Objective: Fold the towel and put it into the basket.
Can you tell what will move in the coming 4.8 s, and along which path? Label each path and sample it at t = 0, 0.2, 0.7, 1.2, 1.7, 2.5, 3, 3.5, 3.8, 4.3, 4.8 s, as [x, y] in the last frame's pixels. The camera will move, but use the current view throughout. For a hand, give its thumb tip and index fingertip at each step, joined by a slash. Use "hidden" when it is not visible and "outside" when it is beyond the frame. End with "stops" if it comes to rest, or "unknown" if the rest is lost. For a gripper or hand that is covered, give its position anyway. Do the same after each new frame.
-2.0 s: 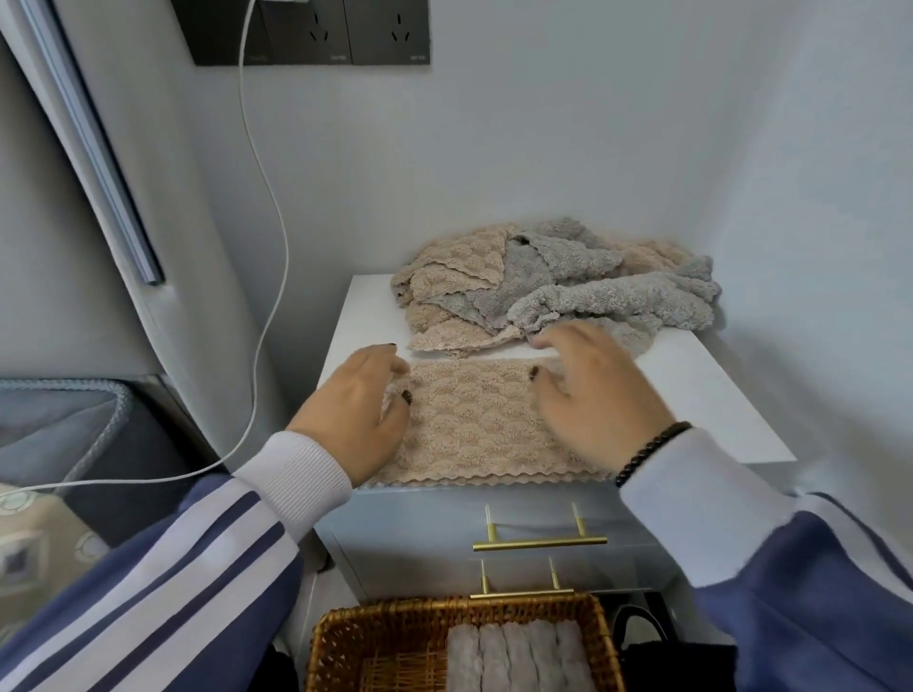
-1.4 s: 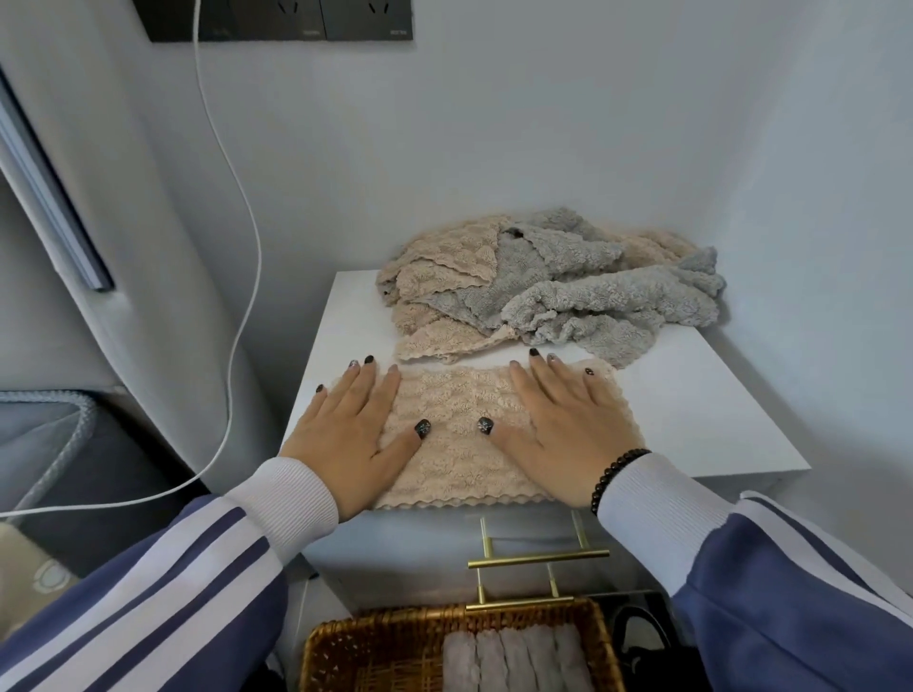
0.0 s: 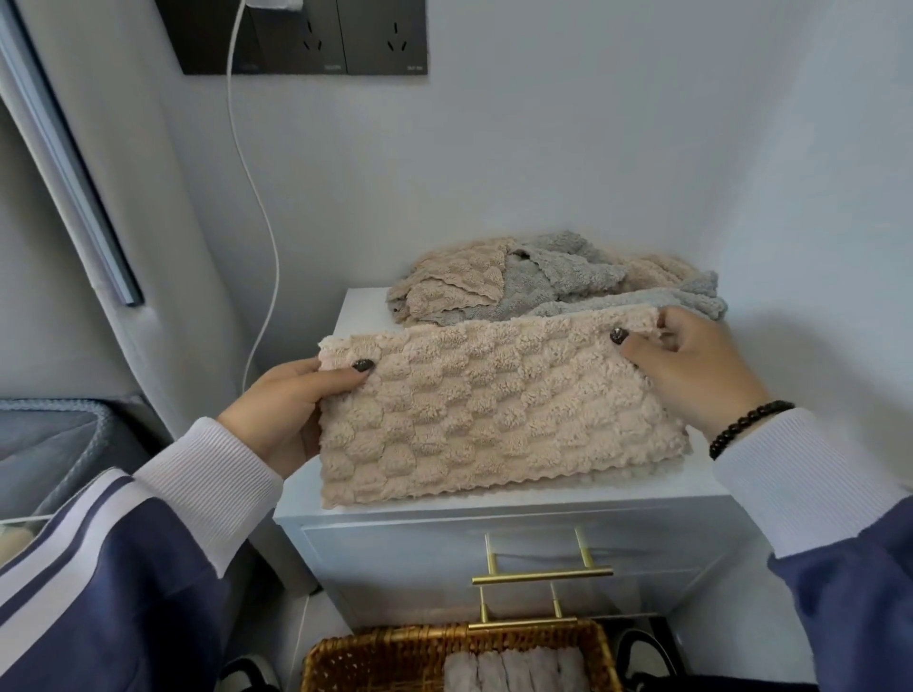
beige textured towel: [492, 407] [505, 397] [506, 429] [472, 433] [486, 492] [468, 454] [463, 464] [476, 459] [486, 445] [486, 421] [502, 412]
left hand: [368, 376]/[382, 373] [380, 359]/[397, 366] [466, 358]/[496, 376] [431, 368]/[454, 375] [459, 427]/[452, 399] [410, 412]/[389, 406] [455, 436]/[442, 383] [438, 429]/[386, 402] [449, 427]/[428, 383] [444, 420]/[460, 423] [456, 424]/[482, 406]
right hand: [616, 328]/[623, 325] [619, 307]/[628, 283] [508, 389]/[518, 351] [512, 391]/[495, 323] [459, 435]/[468, 404] [506, 400]/[533, 370] [483, 437]/[464, 393] [498, 444]/[528, 405] [480, 415]/[505, 353] [510, 395]/[512, 393] [535, 412]/[513, 400]

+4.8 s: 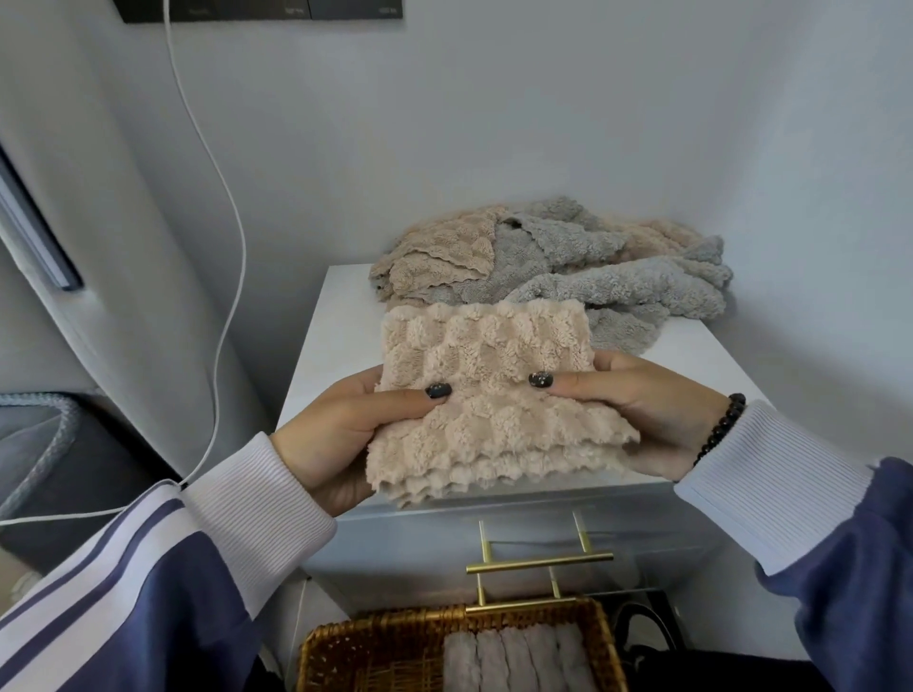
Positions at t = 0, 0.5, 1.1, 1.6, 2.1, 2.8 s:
beige textured towel: [492, 397] [487, 373] [451, 432] [441, 451] outside outside
left hand: [440, 412]/[470, 390] [397, 440]/[456, 399] [376, 417]/[382, 427] [386, 507]/[395, 407] outside/[384, 673] outside
right hand: [528, 396]/[504, 383] [565, 395]/[507, 383] [515, 401]/[505, 418] [493, 465]/[506, 416] outside outside

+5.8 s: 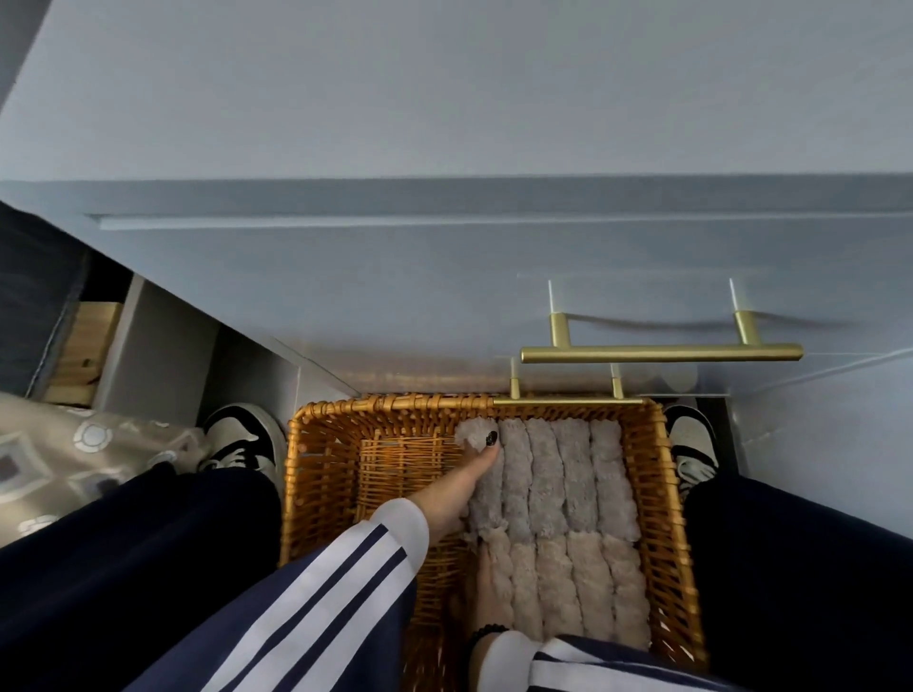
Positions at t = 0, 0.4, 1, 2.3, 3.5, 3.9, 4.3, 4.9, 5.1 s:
beige textured towel: hidden [485, 560] [477, 615] hidden hidden hidden hidden hidden hidden
gray textured towel: outside outside outside outside outside outside outside [808, 111] [672, 173]
left hand: [497, 439]/[485, 443] [465, 437]/[466, 452] [428, 423]/[432, 451] outside unknown

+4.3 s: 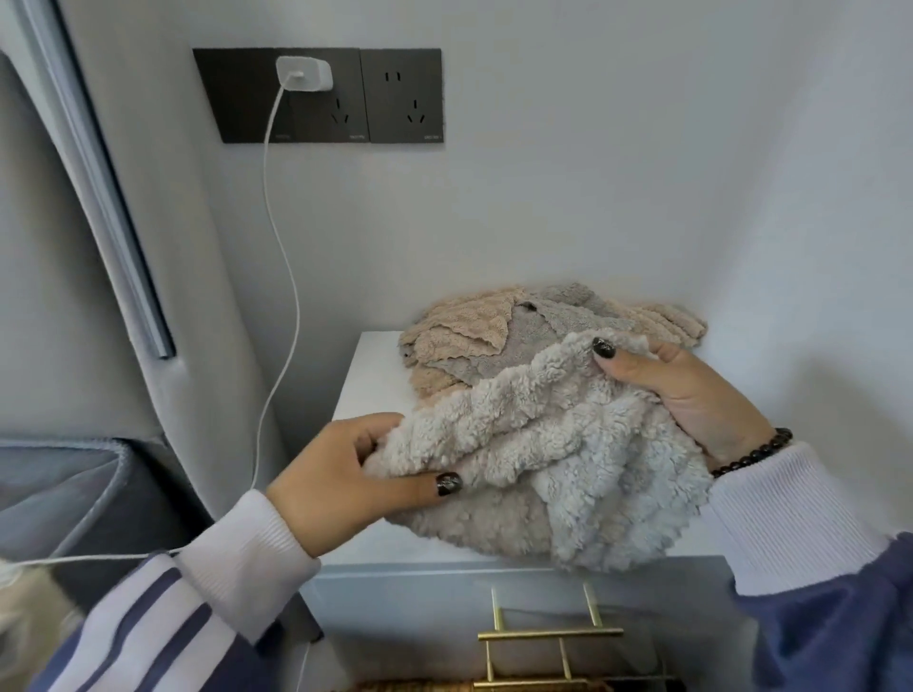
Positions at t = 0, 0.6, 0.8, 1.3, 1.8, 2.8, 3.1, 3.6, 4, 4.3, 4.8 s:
gray textured towel: [549, 457] [533, 550] [520, 550] [480, 448] [476, 479] [478, 493] [481, 492] [493, 502] [483, 499] [486, 499] [481, 510]
left hand: [457, 498]/[443, 455] [402, 424]/[441, 424] [418, 482]/[406, 433] [372, 348]/[364, 319] [322, 480]/[361, 453] [367, 486]/[374, 446] [368, 469]/[355, 418] [381, 495]/[339, 433] [449, 469]/[441, 410] [466, 481]/[442, 423] [401, 468]/[377, 451]
right hand: [595, 344]/[572, 349] [672, 436]/[601, 403] [633, 460]/[625, 443] [614, 312]/[606, 294] [579, 465]/[570, 470] [606, 539]/[592, 472] [596, 503]/[609, 456] [617, 464]/[630, 424] [506, 470]/[483, 431] [485, 496]/[496, 429] [544, 450]/[558, 418]

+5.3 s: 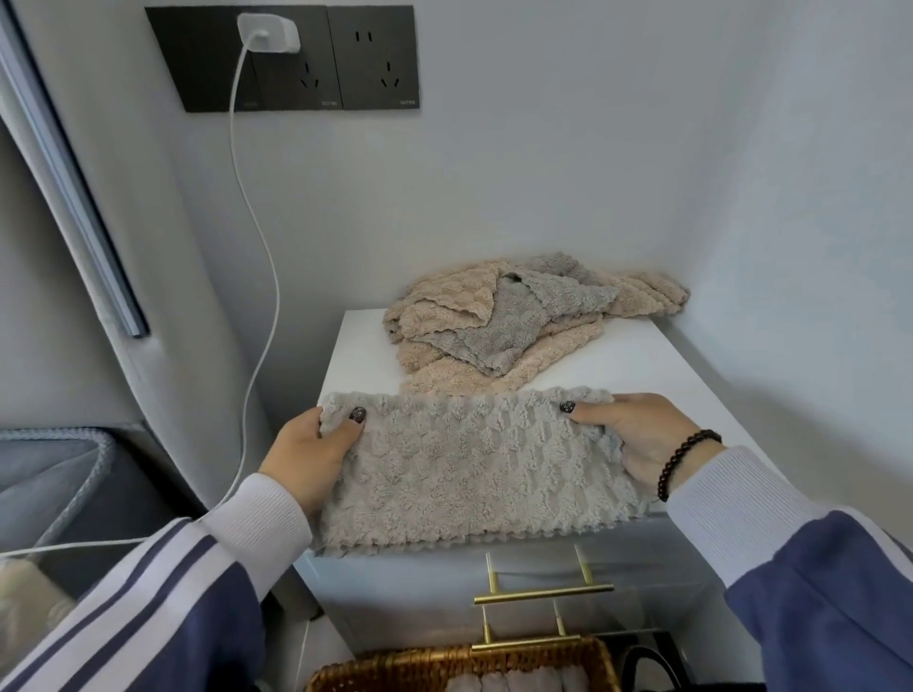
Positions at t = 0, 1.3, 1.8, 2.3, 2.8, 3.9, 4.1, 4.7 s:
gray textured towel: [474, 468] [481, 457] [478, 463] [474, 469] [471, 468] [493, 478] [533, 462] [502, 471]
left hand: [359, 412]/[367, 419] [355, 440]/[345, 435] [356, 463]/[341, 457] [355, 479]/[335, 458] [425, 432]/[420, 398] [406, 463]/[369, 403] [443, 472]/[401, 397] [405, 448]/[424, 429]
right hand: [552, 413]/[572, 416] [593, 397]/[603, 414] [601, 409]/[615, 427] [594, 418]/[611, 419] [503, 428]/[478, 388] [582, 443]/[607, 444] [621, 399]/[653, 419] [517, 409]/[523, 384]

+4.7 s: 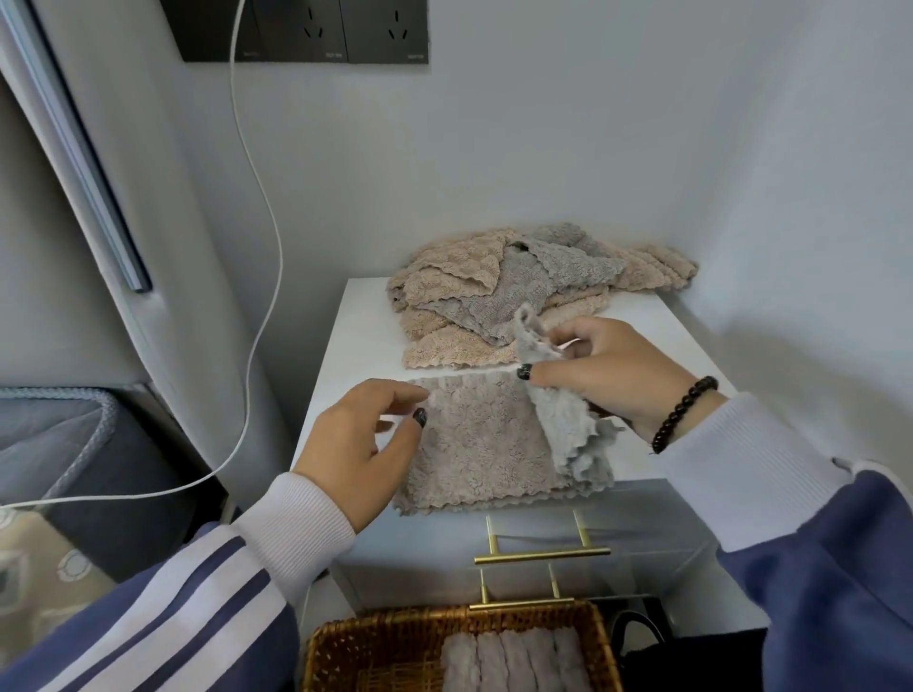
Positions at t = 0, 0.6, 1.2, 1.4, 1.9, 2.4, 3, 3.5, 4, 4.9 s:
gray textured towel: [506, 435] [452, 443] [465, 434] [467, 434] [478, 446] [501, 432] [518, 438] [491, 447] [490, 435] [495, 404]
left hand: [410, 411]/[429, 393] [393, 404]/[404, 417] [414, 433]/[406, 413] [405, 437]/[405, 427] [426, 436]/[402, 402] [435, 372]/[436, 348] [512, 436]/[493, 367] [485, 523]/[480, 430] [458, 495]/[484, 443] [457, 373]/[437, 400]
right hand: [523, 374]/[530, 349] [446, 412]/[422, 387] [468, 367]/[455, 335] [471, 391]/[470, 356] [500, 402]/[530, 408] [541, 423]/[580, 434] [552, 419]/[533, 387] [538, 435]/[508, 376] [548, 496]/[497, 431] [537, 377]/[562, 399]

